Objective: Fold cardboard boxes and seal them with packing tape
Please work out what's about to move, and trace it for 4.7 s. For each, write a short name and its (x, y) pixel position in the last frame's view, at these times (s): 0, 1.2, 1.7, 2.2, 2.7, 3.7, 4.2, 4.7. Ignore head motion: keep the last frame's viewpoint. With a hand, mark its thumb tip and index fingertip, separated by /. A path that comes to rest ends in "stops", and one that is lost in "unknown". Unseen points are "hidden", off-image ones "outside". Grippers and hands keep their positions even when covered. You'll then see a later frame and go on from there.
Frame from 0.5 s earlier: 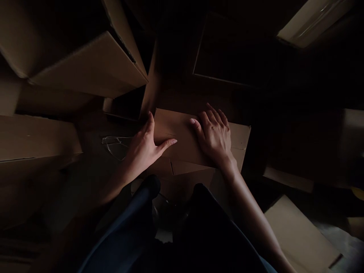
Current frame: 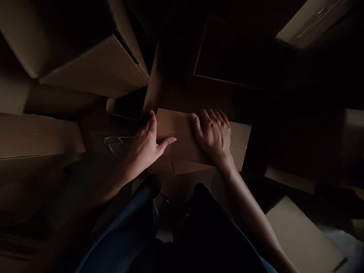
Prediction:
left hand: (175, 138)/(156, 109) (188, 158)/(194, 138) (188, 157)/(193, 140) (187, 156)/(193, 140) (185, 155)/(190, 142) (181, 153)/(190, 141) (184, 154)/(189, 142) (186, 155)/(188, 141)
right hand: (193, 114)/(194, 114) (195, 116)/(197, 119) stops

